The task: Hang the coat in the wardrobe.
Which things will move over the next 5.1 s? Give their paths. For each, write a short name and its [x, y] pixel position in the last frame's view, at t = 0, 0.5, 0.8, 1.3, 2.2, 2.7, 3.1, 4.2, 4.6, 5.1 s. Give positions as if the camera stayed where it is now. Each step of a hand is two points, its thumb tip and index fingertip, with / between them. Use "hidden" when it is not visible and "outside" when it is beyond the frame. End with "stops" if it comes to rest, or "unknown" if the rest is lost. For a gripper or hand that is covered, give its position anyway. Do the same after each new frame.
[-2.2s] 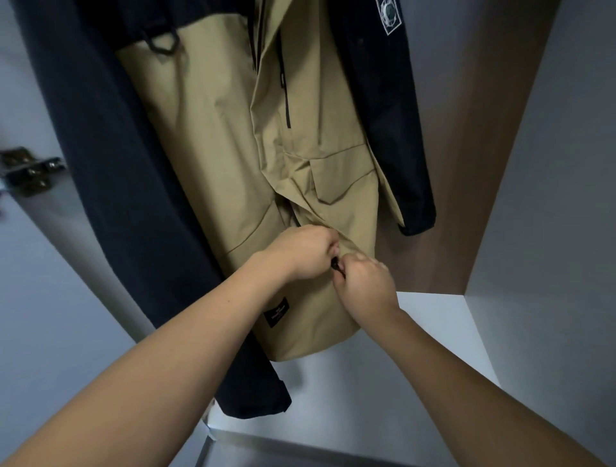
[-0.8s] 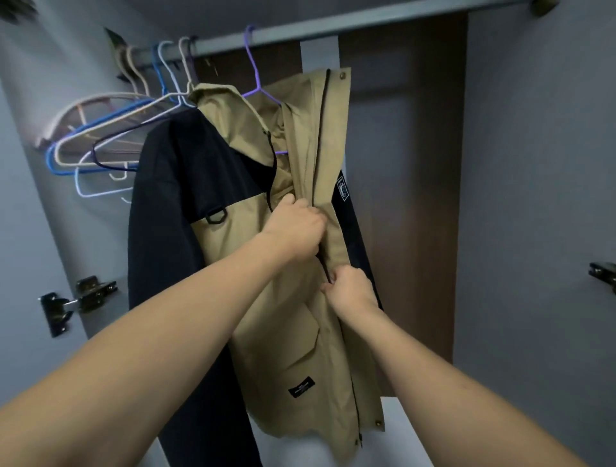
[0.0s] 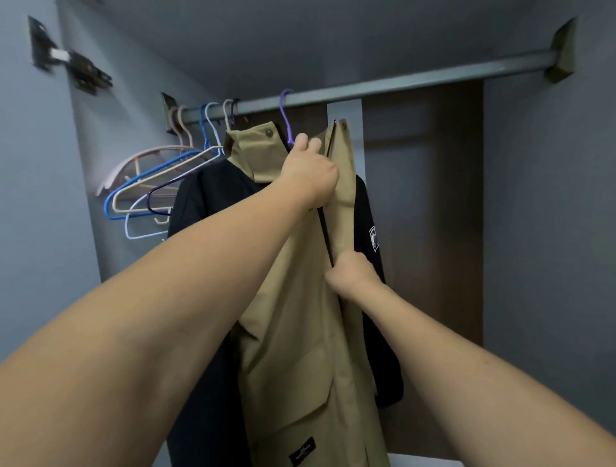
tan and black jacket: [294, 313] [292, 294] [286, 293] [274, 282] [277, 264] [282, 266] [279, 266] [278, 286] [276, 289] [280, 306]
left hand: [317, 179]/[317, 180] [291, 101]/[286, 105] [298, 120]/[294, 126] [275, 152]/[266, 157] [276, 145]/[280, 151] [296, 142]/[282, 155] [287, 142]/[280, 153] [320, 324]/[304, 313] [327, 400]/[324, 408] outside
right hand: [332, 270]/[334, 273] [321, 235]/[322, 233] [291, 181]/[307, 185] [300, 140]/[296, 137] [286, 156]/[291, 153] [299, 151]/[294, 154] [298, 153]/[293, 151] [351, 338]/[367, 329] [359, 421]/[355, 427] [357, 466]/[354, 466]

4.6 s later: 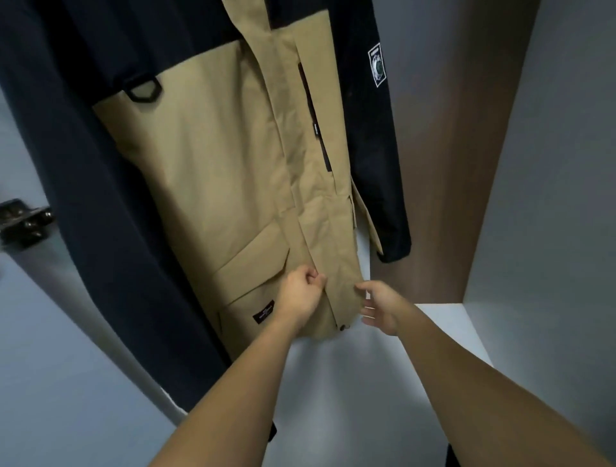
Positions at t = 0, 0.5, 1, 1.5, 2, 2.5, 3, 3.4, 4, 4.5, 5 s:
tan and black jacket: [245, 154] [255, 178] [264, 207] [263, 216] [263, 221] [264, 221] [261, 223] [262, 222] [263, 218] [267, 220] [262, 222]
left hand: [323, 274]/[320, 282] [325, 344]/[328, 346] [348, 346]/[348, 341] [348, 352]/[349, 349] [342, 350]/[342, 347] [342, 347]/[341, 343] [343, 347]/[342, 345] [353, 360]/[345, 346] [345, 346]/[342, 346] [347, 355]/[344, 344] [353, 352]/[346, 343]
right hand: [357, 288]/[353, 293] [355, 323]/[352, 324] [365, 336]/[373, 337] [358, 348]/[367, 356] [362, 349]/[359, 350] [369, 350]/[364, 349] [360, 343]/[357, 352] [354, 314]/[347, 332] [366, 335]/[361, 340] [362, 342]/[362, 343] [363, 344]/[364, 344]

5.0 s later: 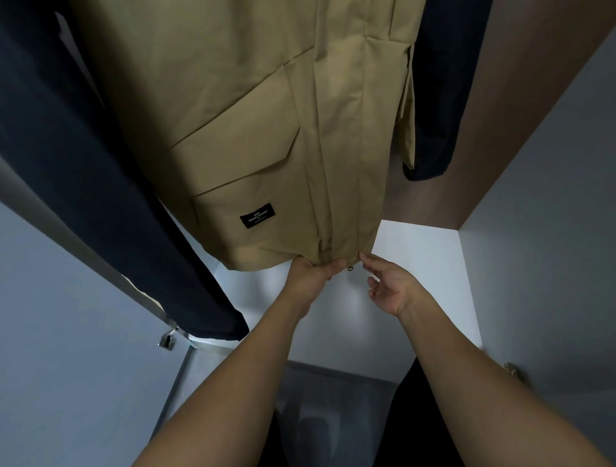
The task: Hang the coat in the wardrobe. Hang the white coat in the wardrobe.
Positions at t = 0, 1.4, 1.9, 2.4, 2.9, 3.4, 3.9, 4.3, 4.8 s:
tan and black jacket: [255, 82] outside hidden hidden hidden hidden hidden hidden hidden
left hand: [345, 261]/[338, 251] [394, 154]/[376, 154] unknown
right hand: [356, 255]/[356, 255] [452, 173]/[452, 148] unknown

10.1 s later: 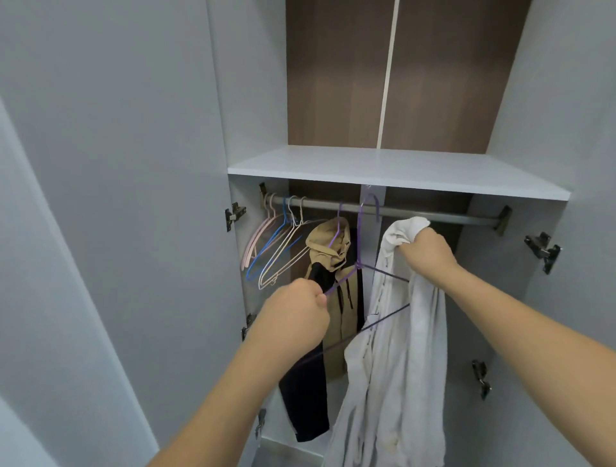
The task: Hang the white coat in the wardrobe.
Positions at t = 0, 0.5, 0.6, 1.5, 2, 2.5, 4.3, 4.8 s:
white hoodie with red stripes: [399, 366] [424, 347] [425, 348] [454, 340] [473, 368] [408, 337] [361, 286] [357, 293]
dark purple hanger: [358, 289] [370, 273] [382, 280] [404, 218] [450, 230] [417, 239] [357, 216] [357, 228]
left hand: [317, 293]/[320, 310] [317, 283]/[324, 306] [328, 293]/[336, 313] [381, 353]/[350, 357] [376, 326]/[368, 328] [344, 213]/[333, 220] unknown
right hand: [403, 243]/[400, 245] [438, 224]/[438, 228] [432, 231]/[432, 229] [431, 193]/[444, 207] [479, 207]/[482, 220] [454, 218]/[466, 226] [392, 237]/[386, 229] [384, 258]/[379, 252]

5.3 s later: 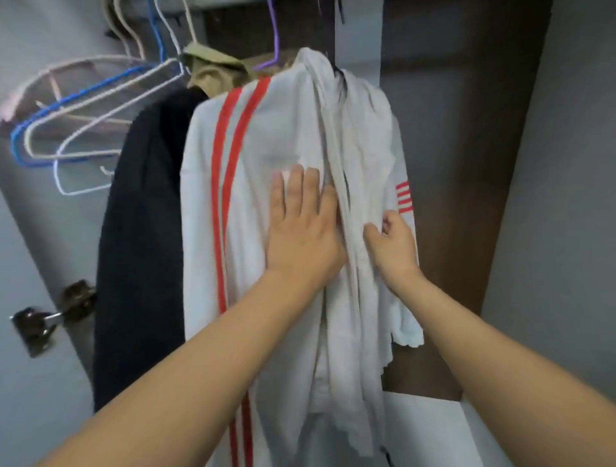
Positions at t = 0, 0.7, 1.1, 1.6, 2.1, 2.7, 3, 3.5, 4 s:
white hoodie with red stripes: [308, 260] [302, 284] [299, 317] [304, 362] [304, 375] [306, 387] [308, 388] [307, 386] [303, 382]
left hand: [331, 223]/[319, 194] [339, 441]/[339, 457] [363, 450]/[363, 452] outside outside outside/[354, 461] [358, 465]/outside outside outside
right hand: [367, 225]/[368, 220] [368, 401]/[366, 389] [406, 454]/[416, 466] outside outside outside outside outside outside

